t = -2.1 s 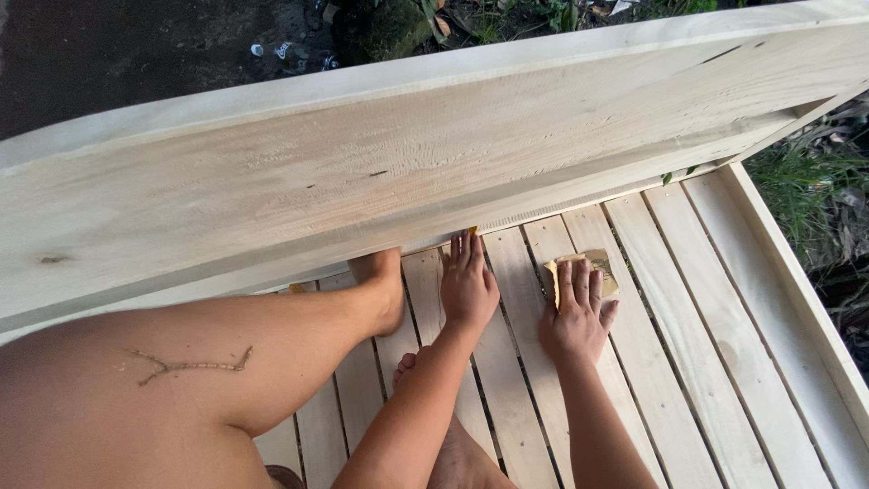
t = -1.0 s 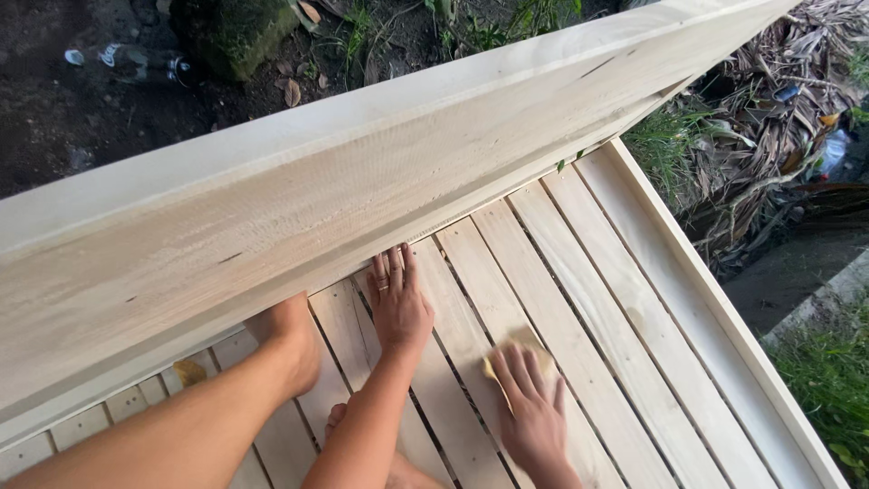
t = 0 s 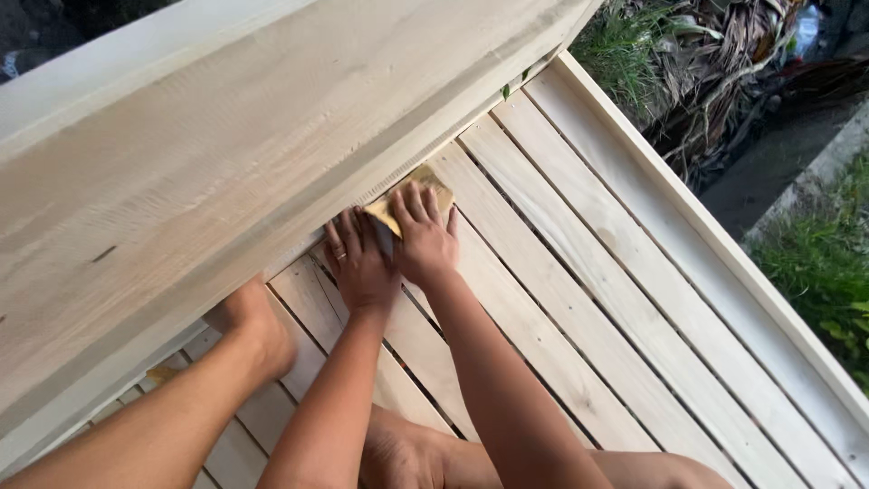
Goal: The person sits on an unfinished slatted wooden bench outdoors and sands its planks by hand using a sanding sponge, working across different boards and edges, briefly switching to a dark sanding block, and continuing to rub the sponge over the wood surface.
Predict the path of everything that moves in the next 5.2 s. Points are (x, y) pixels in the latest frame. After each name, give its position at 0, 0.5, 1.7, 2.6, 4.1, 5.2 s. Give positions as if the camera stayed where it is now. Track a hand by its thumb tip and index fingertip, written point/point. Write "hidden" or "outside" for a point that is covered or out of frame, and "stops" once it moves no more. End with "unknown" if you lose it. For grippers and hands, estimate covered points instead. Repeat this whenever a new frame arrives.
yellow sandpaper sheet with a dark abrasive side: (410, 201) (461, 247) (546, 302) (461, 180) (449, 271) (412, 208)
left hand: (385, 244)/(357, 208) (381, 245)/(351, 209) (410, 261)/(417, 225) (403, 256)/(397, 216) (457, 291)/(472, 261) (439, 239)/(441, 207)
right hand: (399, 241)/(397, 196) (454, 286)/(447, 234) (528, 334)/(520, 274) (459, 225)/(450, 177) (606, 281)/(595, 275) (641, 264)/(631, 255)

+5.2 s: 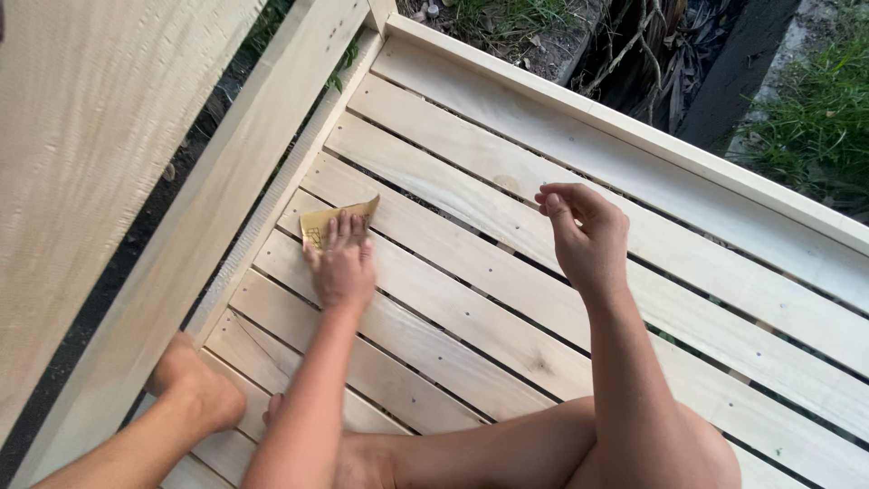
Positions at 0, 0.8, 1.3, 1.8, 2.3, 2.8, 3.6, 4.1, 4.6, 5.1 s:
yellow sandpaper sheet with a dark abrasive side: (338, 225) (451, 216) (369, 137) (370, 104) (380, 106) (393, 100) (395, 101) (374, 92) (357, 91) (355, 93)
left hand: (379, 244)/(367, 213) (468, 239)/(470, 206) (406, 155)/(395, 125) (404, 123)/(397, 96) (419, 123)/(409, 99) (421, 123)/(413, 97) (402, 123)/(405, 96) (401, 114)/(427, 105) (403, 114)/(418, 109) (401, 106)/(405, 110)
right hand: (551, 196)/(542, 190) (563, 186)/(553, 178) (577, 185)/(569, 168) (587, 189)/(588, 169) (558, 196)/(567, 168) (535, 201)/(550, 171) (528, 201)/(542, 169) (527, 199)/(531, 173) (529, 198)/(526, 177) (525, 198)/(519, 182)

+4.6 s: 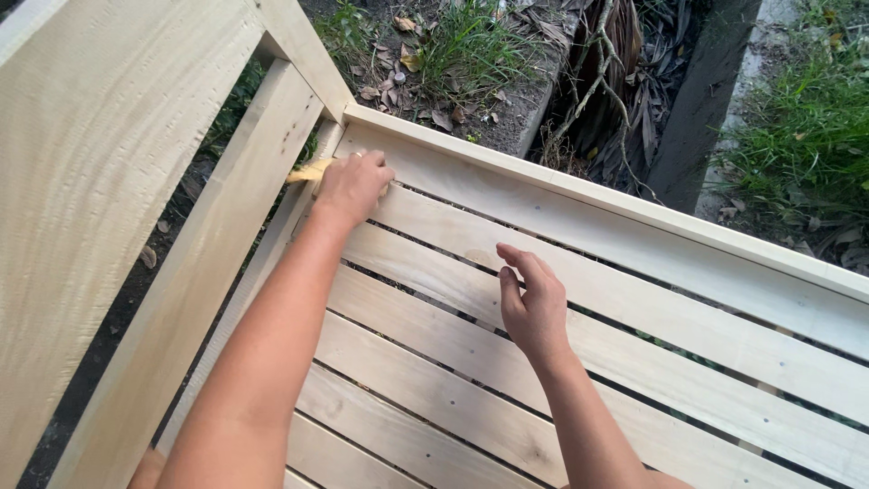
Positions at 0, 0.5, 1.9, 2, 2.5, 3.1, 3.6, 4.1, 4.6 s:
yellow sandpaper sheet with a dark abrasive side: (326, 171) (324, 172) (348, 182) (345, 179) (338, 170) (379, 139) (358, 163) (369, 159) (370, 182)
left hand: (374, 187)/(389, 180) (372, 179)/(376, 181) (397, 187)/(405, 190) (397, 181)/(399, 183) (407, 178)/(413, 185) (422, 173)/(426, 178) (418, 182)/(424, 191) (421, 188)/(425, 196) (420, 195)/(426, 201)
right hand: (504, 267)/(498, 246) (499, 268)/(492, 252) (497, 271)/(489, 258) stops

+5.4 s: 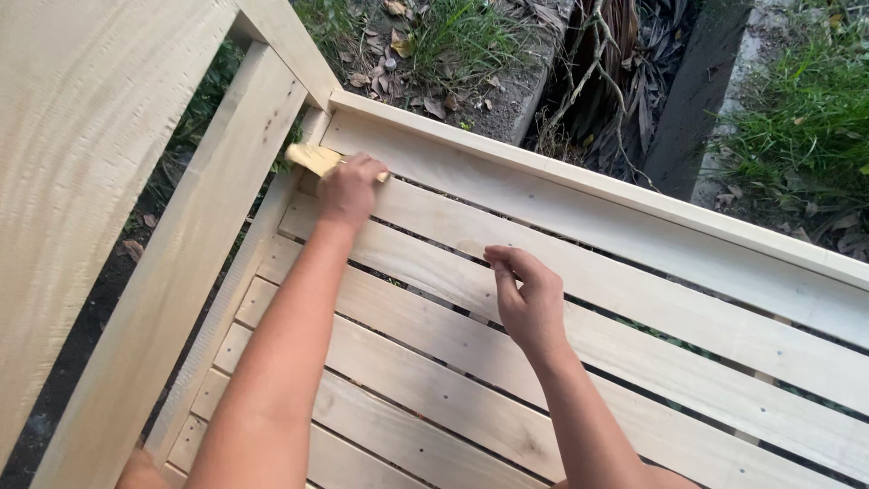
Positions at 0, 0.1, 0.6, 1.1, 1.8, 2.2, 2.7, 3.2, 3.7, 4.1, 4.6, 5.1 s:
yellow sandpaper sheet with a dark abrasive side: (330, 163) (328, 164) (341, 174) (329, 166) (395, 197) (427, 214) (488, 244) (539, 241) (453, 214) (497, 211) (601, 235) (423, 177)
left hand: (386, 177)/(397, 176) (376, 175)/(389, 172) (367, 176)/(377, 172) (356, 177)/(373, 172) (390, 207)/(404, 188) (416, 233)/(430, 205) (481, 273)/(495, 246) (552, 285)/(570, 250) (473, 241)/(478, 208) (509, 245)/(523, 212) (611, 272)/(619, 238) (458, 196)/(452, 171)
right hand: (495, 261)/(486, 250) (491, 262)/(482, 251) (488, 263)/(480, 253) (491, 264)/(482, 254) (489, 263)/(480, 253) (496, 259)/(487, 248) (535, 248)/(527, 229) (577, 240)/(585, 206) (668, 229)/(673, 196) (702, 234)/(696, 207) (682, 227)/(671, 202) (656, 220)/(642, 197)

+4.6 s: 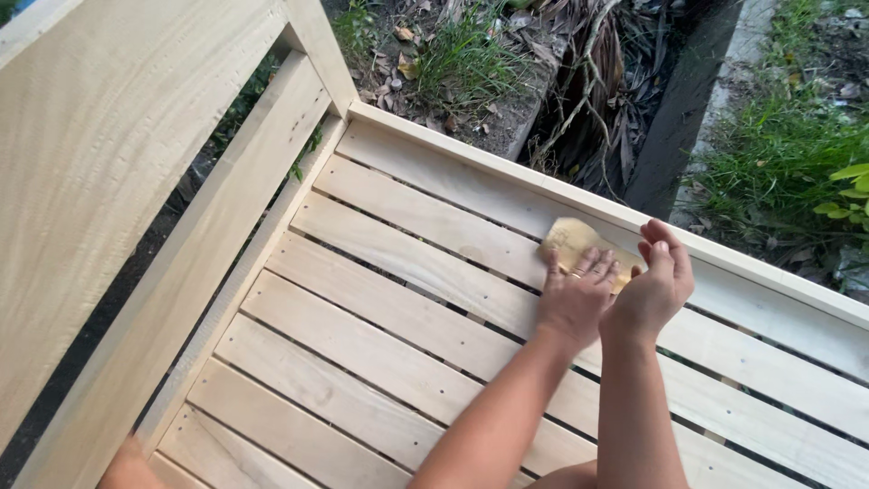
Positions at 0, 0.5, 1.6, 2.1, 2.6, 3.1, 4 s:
yellow sandpaper sheet with a dark abrasive side: (587, 253) (424, 190) (465, 311) (477, 328) (331, 291) (298, 263) (426, 313)
left hand: (596, 288)/(603, 256) (456, 210)/(452, 186) (465, 341)/(474, 310) (488, 360)/(486, 328) (366, 311)/(356, 279) (340, 282)/(333, 251) (435, 338)/(438, 303)
right hand: (660, 245)/(651, 223) (638, 237)/(626, 216) (543, 245)/(531, 234) (497, 262)/(493, 241) (484, 265)/(488, 236) (503, 256)/(506, 231) (492, 259)/(495, 231)

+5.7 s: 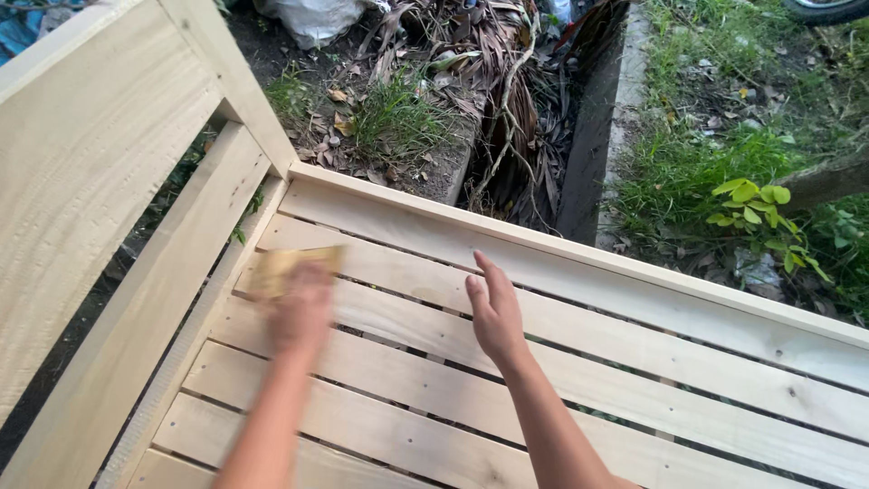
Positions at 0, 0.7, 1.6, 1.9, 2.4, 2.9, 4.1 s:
yellow sandpaper sheet with a dark abrasive side: (295, 272) (266, 280) (310, 294) (458, 330) (373, 341) stops
left hand: (324, 284)/(320, 264) (301, 298)/(297, 271) (339, 304)/(336, 273) (504, 368)/(498, 326) (373, 295)/(344, 252) (340, 318)/(309, 277) (343, 312)/(313, 274)
right hand: (468, 279)/(476, 252) (469, 284)/(479, 249) (465, 282)/(468, 251) (463, 291)/(469, 257) (400, 290)/(411, 234) (378, 301)/(394, 240) (364, 308)/(375, 247)

